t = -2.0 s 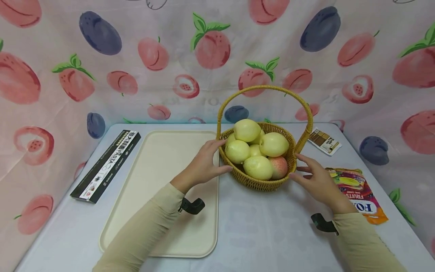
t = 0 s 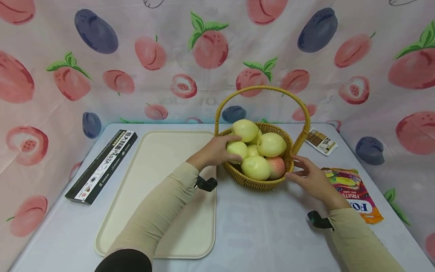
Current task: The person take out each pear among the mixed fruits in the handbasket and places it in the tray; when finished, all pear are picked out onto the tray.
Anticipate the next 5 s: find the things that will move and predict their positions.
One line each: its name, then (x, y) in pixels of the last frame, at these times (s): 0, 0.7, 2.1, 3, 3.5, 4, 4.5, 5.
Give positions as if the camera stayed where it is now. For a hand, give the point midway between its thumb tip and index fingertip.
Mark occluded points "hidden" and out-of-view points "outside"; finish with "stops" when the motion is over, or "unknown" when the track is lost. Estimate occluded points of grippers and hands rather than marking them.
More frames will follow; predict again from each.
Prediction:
small round yellow pear: (236, 152) (227, 150) (227, 151) (214, 157) (200, 157) (181, 153) (169, 149) (161, 148)
left hand: (243, 148) (234, 147) (233, 148) (222, 154) (208, 154) (189, 150) (176, 146) (168, 144)

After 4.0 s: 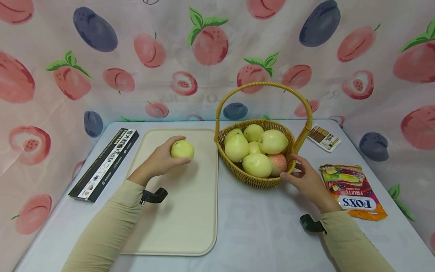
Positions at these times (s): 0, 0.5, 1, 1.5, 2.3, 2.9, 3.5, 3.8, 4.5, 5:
small round yellow pear: (182, 151) (170, 147) (162, 146) (155, 142) (150, 140) (149, 139) (149, 135) (149, 133) stops
left hand: (189, 148) (177, 144) (169, 142) (161, 138) (155, 134) (151, 132) (150, 129) (149, 127) (150, 124) (150, 123)

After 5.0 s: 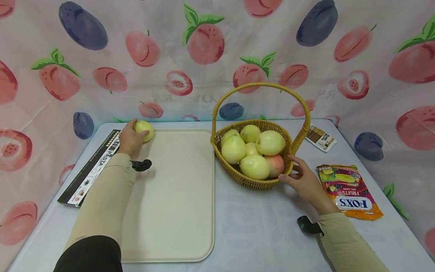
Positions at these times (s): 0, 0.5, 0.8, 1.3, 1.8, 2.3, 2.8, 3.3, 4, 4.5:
left hand: (143, 124) (146, 116) (153, 119) (176, 130) (199, 145) (221, 149) (234, 146) (238, 142) stops

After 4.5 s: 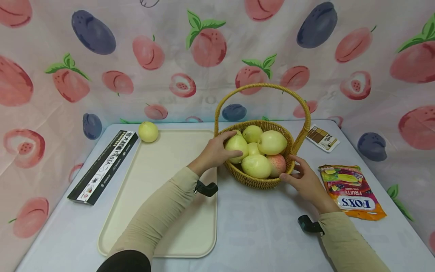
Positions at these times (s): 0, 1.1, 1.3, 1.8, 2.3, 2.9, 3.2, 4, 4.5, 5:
yellow-green pear: (237, 148) (236, 149) (236, 149) (236, 147) (232, 147) (227, 149) (224, 150) (204, 155) (190, 153) (183, 146)
left hand: (241, 141) (241, 144) (241, 144) (239, 141) (236, 142) (230, 146) (226, 147) (206, 154) (192, 151) (184, 143)

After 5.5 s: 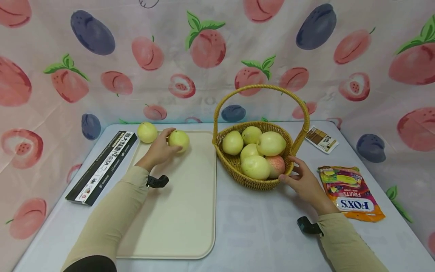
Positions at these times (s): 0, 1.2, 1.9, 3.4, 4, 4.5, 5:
yellow-green pear: (179, 141) (183, 134) stops
left hand: (180, 137) (185, 130) (183, 128) (183, 127) (182, 128) (200, 139) (228, 155)

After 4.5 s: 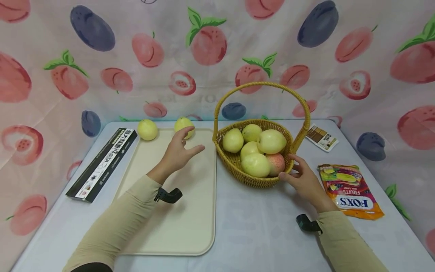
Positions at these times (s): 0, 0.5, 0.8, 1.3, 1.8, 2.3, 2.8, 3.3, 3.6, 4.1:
large pale yellow pear: (256, 165) (256, 165) (256, 165) (256, 165) (257, 165) (257, 166) (256, 165) (251, 161) (244, 157) (225, 154)
left hand: (200, 137) (228, 153) (242, 157) (255, 157) (263, 158) (263, 163) (263, 161) (256, 156) (249, 153) (231, 150)

